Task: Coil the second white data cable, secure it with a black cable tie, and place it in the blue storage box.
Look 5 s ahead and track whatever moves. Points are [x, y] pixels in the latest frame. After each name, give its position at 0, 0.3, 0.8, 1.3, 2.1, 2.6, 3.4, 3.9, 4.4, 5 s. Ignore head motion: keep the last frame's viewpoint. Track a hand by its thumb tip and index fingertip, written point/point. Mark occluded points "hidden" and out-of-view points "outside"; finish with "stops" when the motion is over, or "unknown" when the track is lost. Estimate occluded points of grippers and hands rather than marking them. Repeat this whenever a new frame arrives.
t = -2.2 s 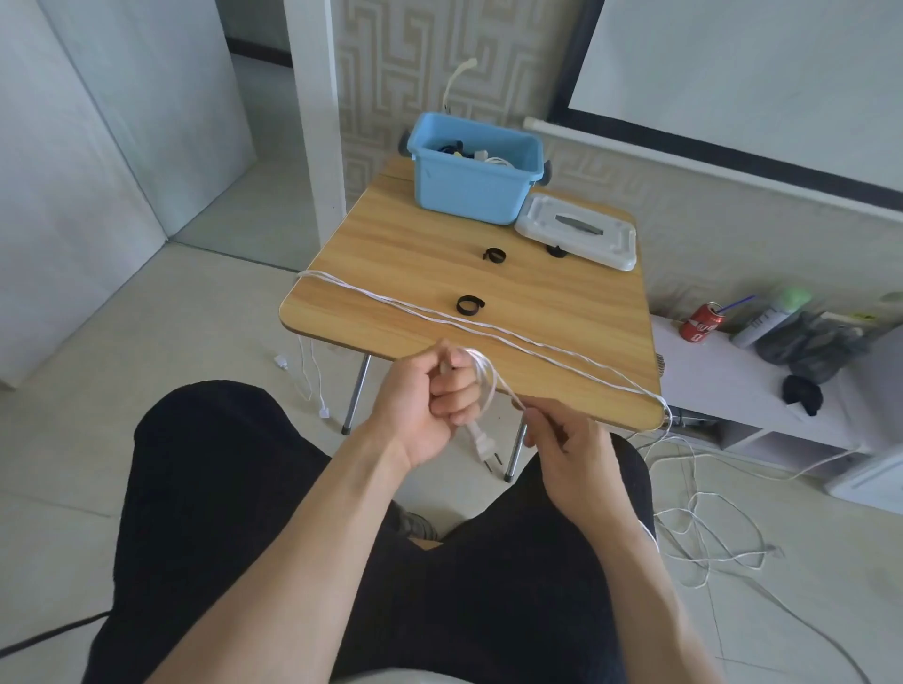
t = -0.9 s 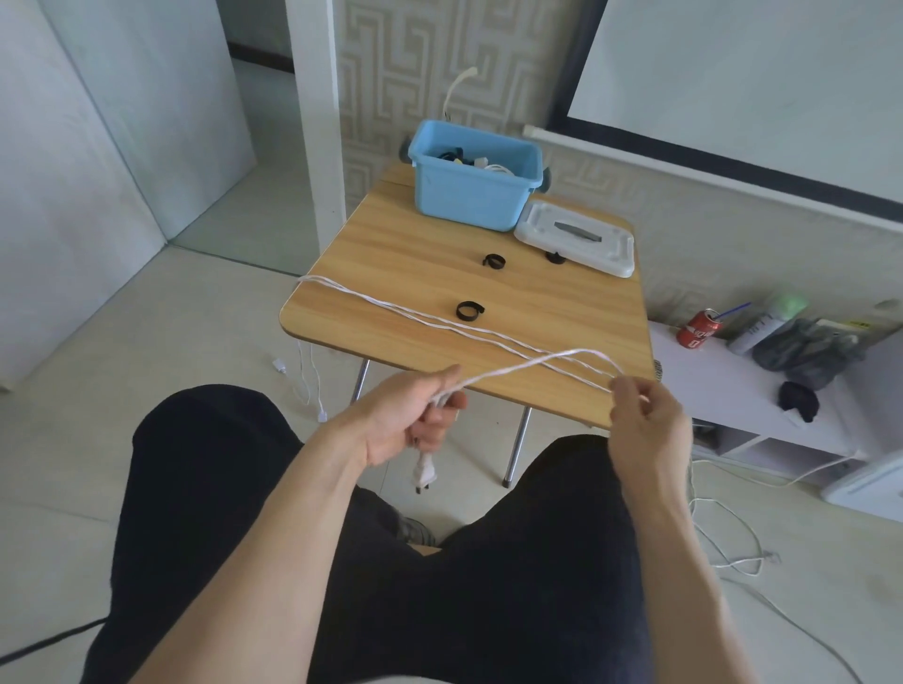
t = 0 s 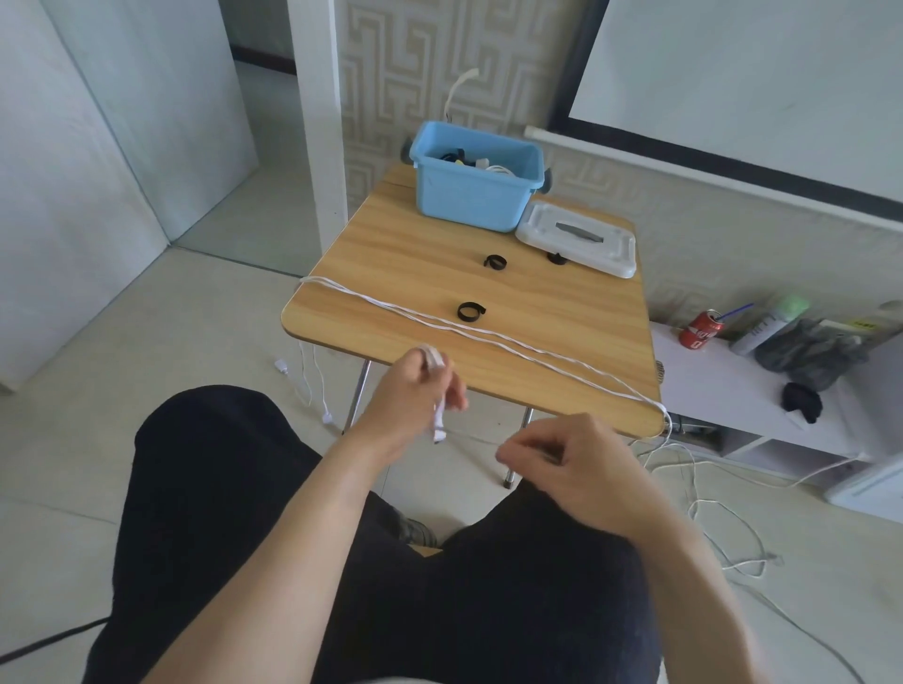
white cable with two-pin plug: [437, 384] [485, 434] [477, 394] [479, 439] [473, 373] [480, 385] [398, 388] [401, 382] [432, 385] [452, 399]
black cable tie: [471, 310] [471, 310] [471, 310] [471, 310] [471, 310] [471, 310] [466, 310] [466, 281] [460, 387] [459, 415]
left hand: [448, 365]/[456, 384] [498, 427]/[509, 447] [465, 359]/[461, 391] [486, 410]/[469, 433] [480, 379]/[485, 394] [463, 351]/[438, 385] [376, 364]/[358, 385] [373, 353]/[360, 380] [462, 394]/[451, 411] [450, 419]/[457, 421]
right hand: [500, 445]/[503, 467] [537, 382]/[541, 398] [538, 376]/[526, 395] [548, 379]/[538, 399] [507, 412]/[490, 412] [501, 358]/[478, 370] [476, 318]/[473, 308] [472, 293]/[475, 300] [470, 404]/[455, 399] [469, 417]/[464, 439]

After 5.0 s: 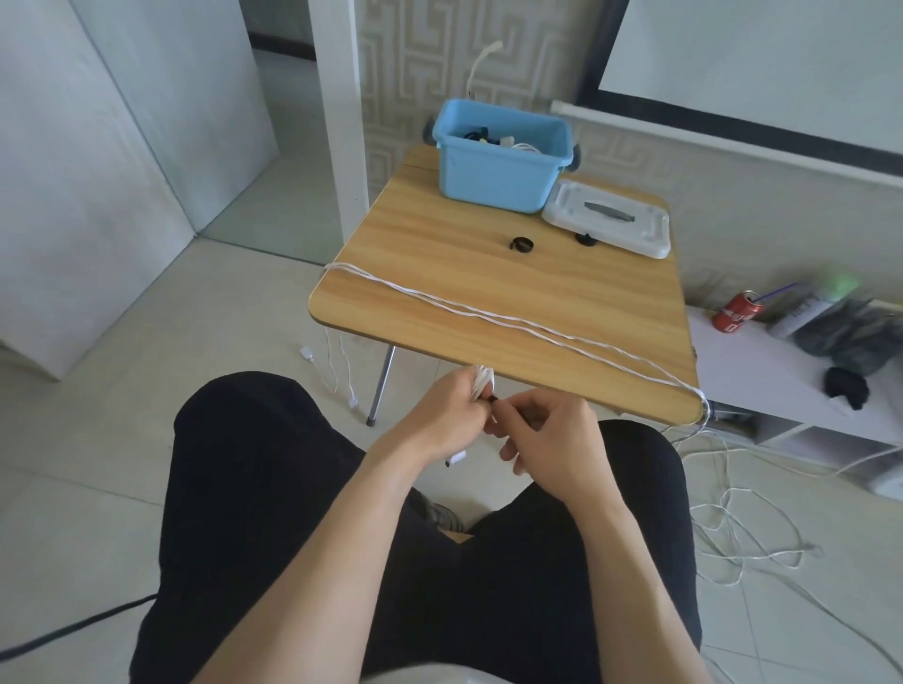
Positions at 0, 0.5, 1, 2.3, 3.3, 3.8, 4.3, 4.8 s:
white cable with two-pin plug: [483, 385] [482, 394] [493, 399] [502, 396] [494, 447] [496, 438] [496, 444] [492, 431]
black cable tie: [491, 402] [493, 404] [504, 406] [512, 404] [505, 403] [486, 384] [487, 381] [483, 375]
left hand: [481, 405]/[488, 407] [488, 404]/[502, 407] [503, 424]/[503, 418] [503, 392]/[512, 389] [485, 413]/[501, 433] [499, 403]/[486, 438] [511, 403]/[500, 413] [503, 383]/[488, 382]
right hand: [501, 403]/[497, 425] [499, 406]/[492, 427] [519, 404]/[493, 427] [513, 407]/[493, 409] [503, 416]/[489, 393] [489, 422]/[490, 391] [494, 414]/[503, 397] [492, 413]/[500, 399]

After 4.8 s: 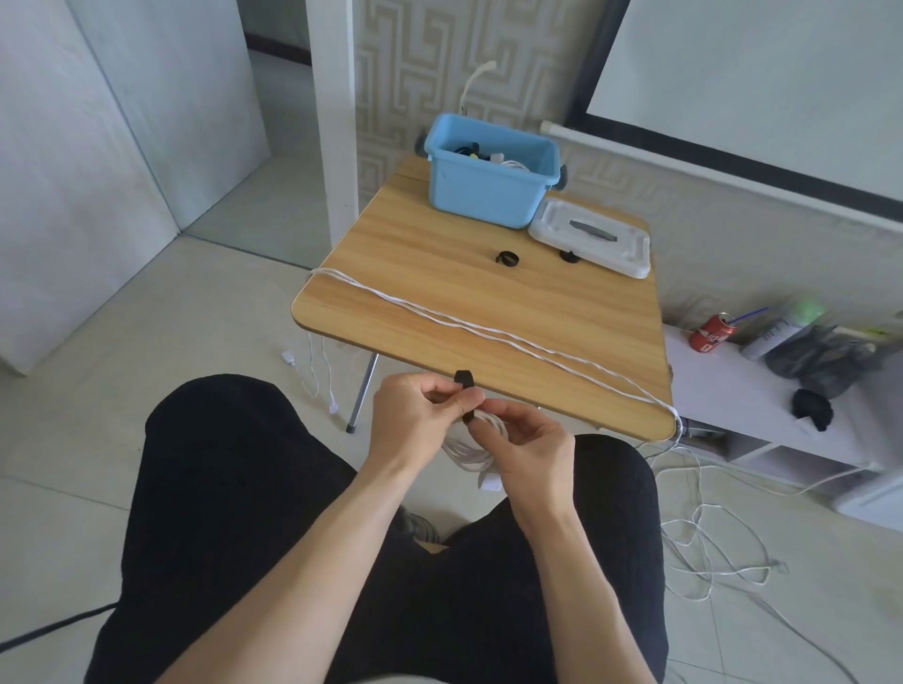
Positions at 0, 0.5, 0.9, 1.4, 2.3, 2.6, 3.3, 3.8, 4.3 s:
white cable with two-pin plug: [471, 441] [479, 435] [485, 431] [494, 438] [475, 448] [474, 458] [474, 462] [474, 451] [474, 446]
black cable tie: [464, 385] [470, 374] [477, 417] [491, 424] [475, 403] [481, 415] [479, 433] [473, 422] [472, 420]
left hand: [484, 394]/[469, 393] [489, 386]/[469, 382] [488, 387]/[466, 383] [494, 387]/[489, 410] [475, 411]/[475, 419] [472, 424]/[473, 433] [488, 411]/[478, 434] [482, 409]/[476, 418] [480, 391]/[476, 437]
right hand: [472, 423]/[480, 409] [481, 416]/[491, 401] [487, 419]/[492, 397] [498, 417]/[507, 404] [474, 425]/[473, 421] [485, 431]/[479, 437] [479, 421]/[487, 419] [480, 431]/[482, 413] [476, 414]/[484, 405]

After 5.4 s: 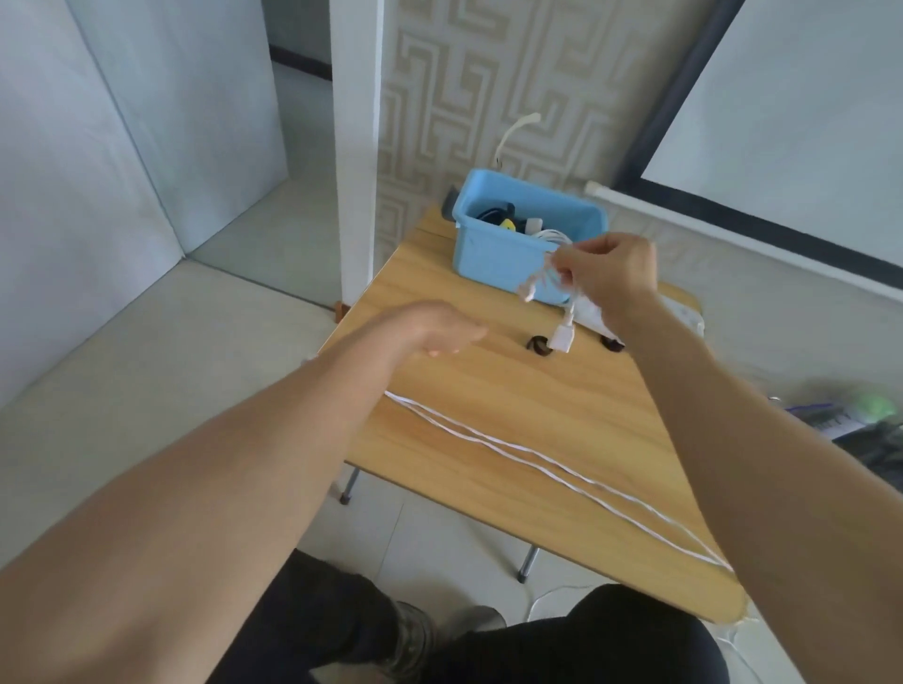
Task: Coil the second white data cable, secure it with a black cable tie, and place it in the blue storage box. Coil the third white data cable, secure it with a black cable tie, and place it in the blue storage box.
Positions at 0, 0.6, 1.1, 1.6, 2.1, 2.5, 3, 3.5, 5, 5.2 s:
white cable with two-pin plug: [557, 282] [512, 174] [485, 215] [496, 222] stops
black cable tie: [562, 260] [511, 172] hidden hidden hidden hidden hidden hidden hidden hidden
white cable with block connector: [536, 454] [536, 454] [536, 454] [441, 387] [432, 393] [436, 365] [470, 332] [599, 419] [597, 510] [580, 501]
left hand: [480, 325]/[458, 347] [437, 421]/[404, 356] [432, 410]/[407, 336] [424, 385]/[402, 351] [387, 383]/[373, 374] [332, 356]/[328, 362] [371, 304]/[305, 317] [415, 354]/[406, 357] [557, 539]/[557, 591] [518, 529]/[532, 568]
right hand: [559, 263]/[566, 259] [534, 185]/[522, 188] [500, 226]/[488, 235] [438, 373]/[431, 372] [452, 399]/[451, 396] [490, 370]/[493, 375] [582, 357]/[586, 389] [774, 462]/[764, 483] [650, 493]/[637, 510] [645, 501]/[644, 525]

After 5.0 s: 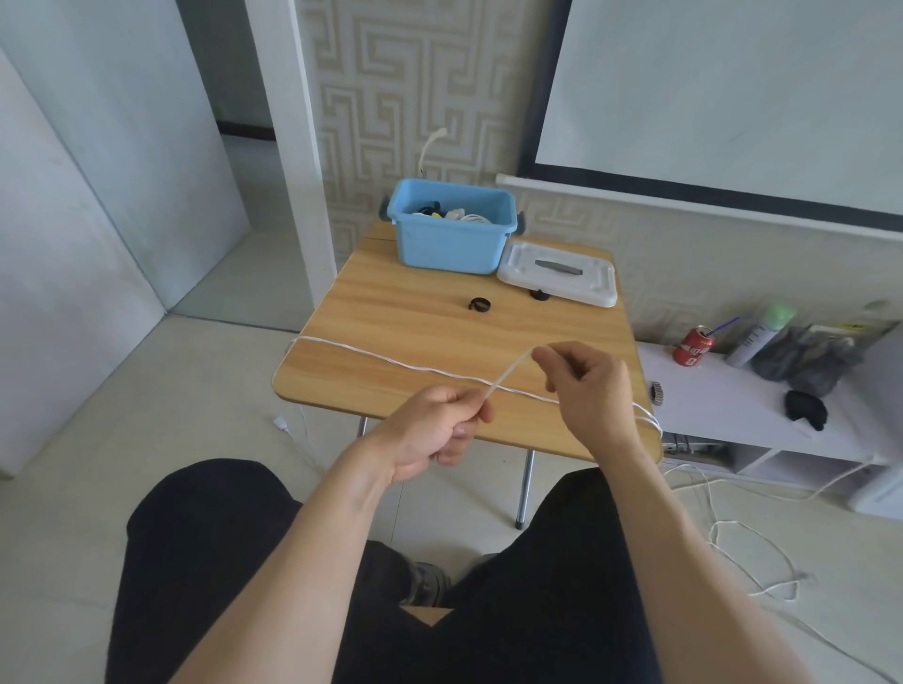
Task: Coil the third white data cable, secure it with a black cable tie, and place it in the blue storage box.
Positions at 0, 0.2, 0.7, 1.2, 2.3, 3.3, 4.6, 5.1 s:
white cable with block connector: [508, 372] [496, 369] [472, 426] [483, 396] [510, 347] [460, 425] [467, 415] [493, 411]
left hand: [480, 392]/[482, 419] [455, 394]/[461, 404] [423, 370]/[427, 354] [422, 378]/[427, 374] [473, 358]/[481, 362] [449, 414]/[473, 411] [451, 425]/[449, 454] [449, 429]/[466, 438]
right hand: [538, 348]/[532, 363] [538, 358]/[544, 377] [523, 464]/[514, 476] [571, 457]/[596, 468] [651, 385]/[653, 385] [522, 443]/[521, 460] [518, 428]/[517, 439] [697, 419]/[685, 433]

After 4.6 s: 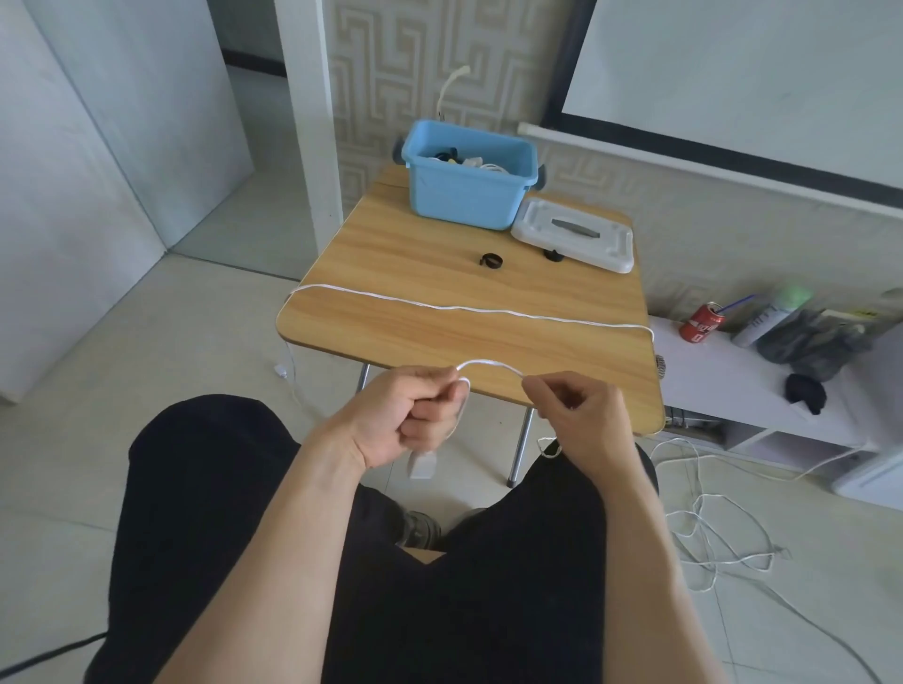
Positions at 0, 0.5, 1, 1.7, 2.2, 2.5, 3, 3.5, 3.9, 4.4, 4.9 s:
white cable with block connector: [473, 367] [497, 367] [499, 353] [477, 357] [447, 390] [503, 428] [479, 414] [517, 437] [496, 377] [476, 379] [429, 379]
left hand: [459, 372]/[455, 400] [455, 378]/[472, 387] [474, 377]/[488, 388] [445, 340]/[459, 327] [431, 337]/[448, 328] [516, 394]/[526, 412] [468, 365]/[480, 366] [532, 429]/[548, 455] [479, 362]/[469, 383] [453, 364]/[450, 373] [423, 337]/[433, 336]
right hand: [525, 382]/[523, 392] [704, 389]/[690, 401] [666, 437]/[691, 452] [528, 410]/[514, 427] [490, 481]/[505, 501] [511, 439]/[517, 440] [539, 427]/[557, 438] [568, 371]/[581, 380] [536, 413]/[532, 414] [530, 420]/[525, 453] [481, 505]/[499, 548]

